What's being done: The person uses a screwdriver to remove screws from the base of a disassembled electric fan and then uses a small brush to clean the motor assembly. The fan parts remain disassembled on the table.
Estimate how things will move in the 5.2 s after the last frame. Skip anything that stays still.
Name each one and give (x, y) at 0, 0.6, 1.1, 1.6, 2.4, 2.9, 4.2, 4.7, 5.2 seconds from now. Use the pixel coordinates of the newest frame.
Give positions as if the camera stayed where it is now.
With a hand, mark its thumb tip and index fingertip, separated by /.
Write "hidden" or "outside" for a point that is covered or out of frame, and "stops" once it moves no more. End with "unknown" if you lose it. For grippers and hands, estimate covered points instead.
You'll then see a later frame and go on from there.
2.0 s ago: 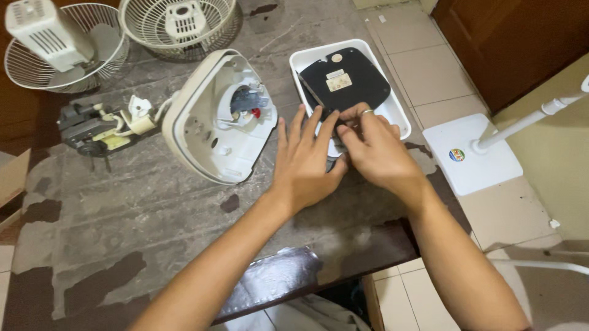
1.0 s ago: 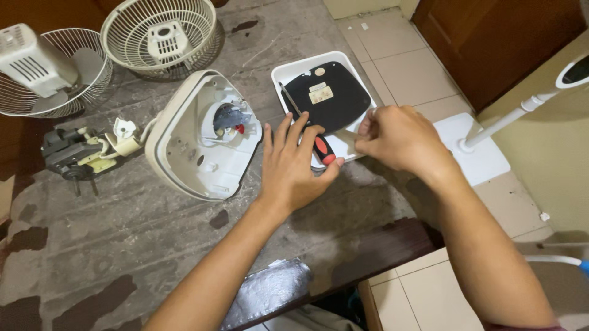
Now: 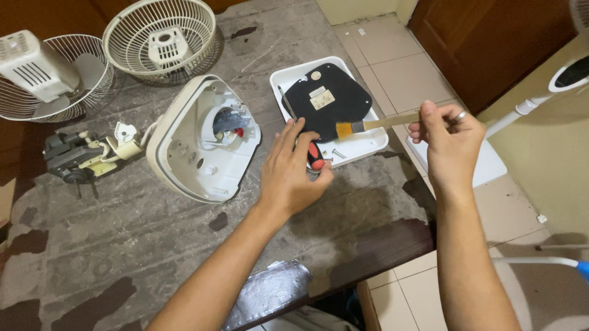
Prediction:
small wooden-handled brush with orange bristles: (388, 121) (400, 130) hidden hidden hidden hidden hidden hidden hidden
red and black screwdriver: (298, 127) (302, 126) (299, 122) (294, 97) (300, 100) (312, 111) (318, 113) (315, 117) (311, 115)
black base cover plate with stickers: (326, 100) (326, 100) (327, 95) (335, 78) (324, 97) (325, 106) (326, 111) stops
left hand: (328, 165)/(316, 134) (323, 162)/(311, 134) (309, 150)/(300, 130) (292, 136)/(285, 115) (297, 136)/(292, 117) (317, 142)/(312, 126) (306, 141)/(308, 124) (317, 145)/(311, 124) (316, 145)/(311, 120)
right hand: (427, 104)/(424, 119) (370, 87)/(369, 90) (347, 121)/(337, 110) (352, 82)/(343, 70) (346, 120)/(341, 109) (336, 144)/(344, 126) (318, 140)/(315, 124) (324, 139)/(321, 125) (318, 124)/(324, 116)

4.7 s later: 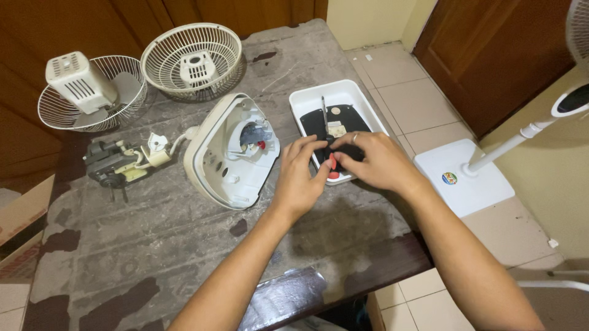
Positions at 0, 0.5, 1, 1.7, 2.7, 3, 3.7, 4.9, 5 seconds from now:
small wooden-handled brush with orange bristles: hidden hidden (314, 171) (261, 161) hidden hidden hidden hidden hidden
grey and cream fan motor assembly: (121, 163) (121, 163) (121, 163) (121, 163) (131, 153) (155, 183) (166, 212) stops
cream plastic fan base with neck: (229, 152) (229, 152) (229, 152) (229, 152) (227, 128) (237, 115) (234, 122) stops
left hand: (329, 163)/(324, 143) (330, 163)/(326, 140) (301, 197)/(285, 163) (215, 200)/(213, 191) (149, 170)/(121, 138) (168, 204)/(144, 174) (166, 219)/(121, 186) (176, 209)/(133, 191) (173, 209)/(142, 191)
right hand: (336, 158)/(334, 145) (332, 144)/(337, 137) (323, 100)/(321, 124) (279, 124)/(262, 144) (220, 176)/(220, 142) (248, 150)/(256, 120) (201, 218)/(193, 184) (191, 244)/(172, 203) (186, 240)/(166, 202)

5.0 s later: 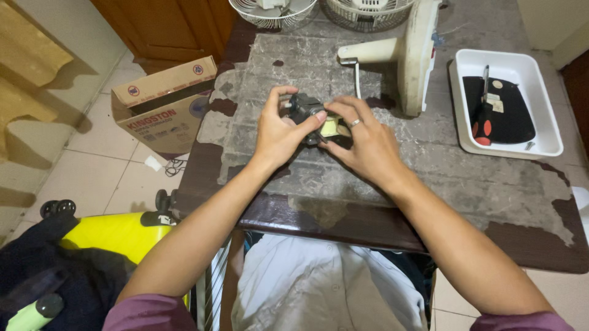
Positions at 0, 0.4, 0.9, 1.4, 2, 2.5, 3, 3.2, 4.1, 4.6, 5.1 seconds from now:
small wooden-handled brush with orange bristles: hidden hidden hidden hidden (418, 114) (401, 100) (399, 104) (399, 105) (400, 105) (399, 106) (396, 112)
grey and cream fan motor assembly: (316, 118) (331, 107) (336, 115) (342, 124) (341, 119) stops
left hand: (321, 115)/(298, 91) (326, 133)/(311, 91) (336, 139)/(305, 129) (341, 158)/(333, 100) (328, 150)/(330, 99) (334, 141)/(330, 99) (332, 132)/(331, 102) stops
right hand: (320, 146)/(326, 104) (345, 122)/(352, 88) (349, 107)/(344, 91) (363, 110)/(356, 97) (434, 88)/(407, 86) (406, 96)/(394, 97) (402, 95)/(393, 101) (403, 94)/(395, 101) (403, 94)/(394, 103) (401, 94)/(393, 103) (401, 98)/(390, 105)

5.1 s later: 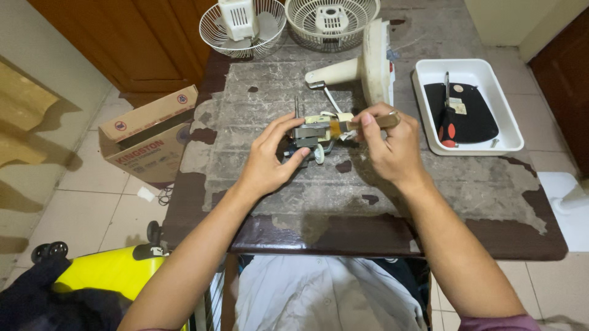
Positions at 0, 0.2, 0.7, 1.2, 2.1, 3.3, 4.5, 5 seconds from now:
small wooden-handled brush with orange bristles: (363, 125) (361, 122) (356, 127) (362, 123) (352, 132) (360, 126) (356, 131) (352, 136)
right hand: (365, 112)/(357, 119) (363, 115)/(355, 120) (359, 119)/(350, 125) (365, 113)/(356, 122) (352, 122)/(346, 130) (363, 121)/(355, 122) (357, 125)/(350, 129) (352, 136)/(346, 132)

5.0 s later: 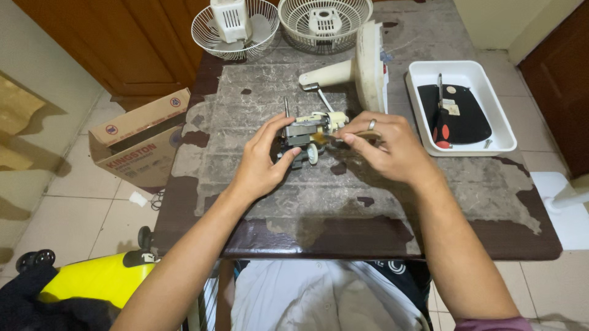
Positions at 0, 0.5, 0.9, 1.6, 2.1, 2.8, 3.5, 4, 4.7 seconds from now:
small wooden-handled brush with orange bristles: (345, 137) (346, 138) (343, 134) (350, 128) (348, 132) (356, 118) (348, 118) stops
right hand: (345, 137)/(339, 133) (344, 136)/(339, 133) (343, 131)/(337, 132) (351, 123)/(344, 125) (348, 126)/(343, 127) (357, 114)/(351, 116) (350, 116)/(341, 114) (345, 121)/(336, 121) (348, 119)/(340, 120)

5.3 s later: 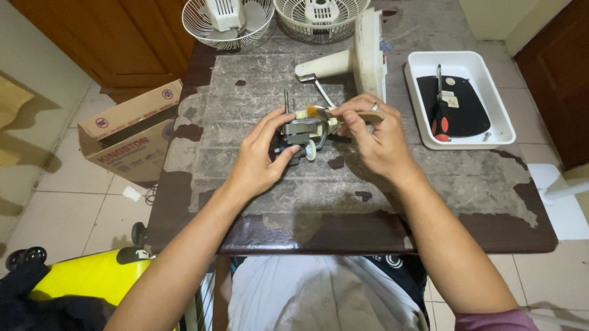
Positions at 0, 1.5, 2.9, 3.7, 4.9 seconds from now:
small wooden-handled brush with orange bristles: (343, 115) (351, 107) (353, 119) (350, 120) (340, 130)
right hand: (345, 111)/(336, 113) (354, 101)/(344, 108) (355, 108)/(346, 118) (354, 111)/(342, 119) (338, 121)/(332, 130)

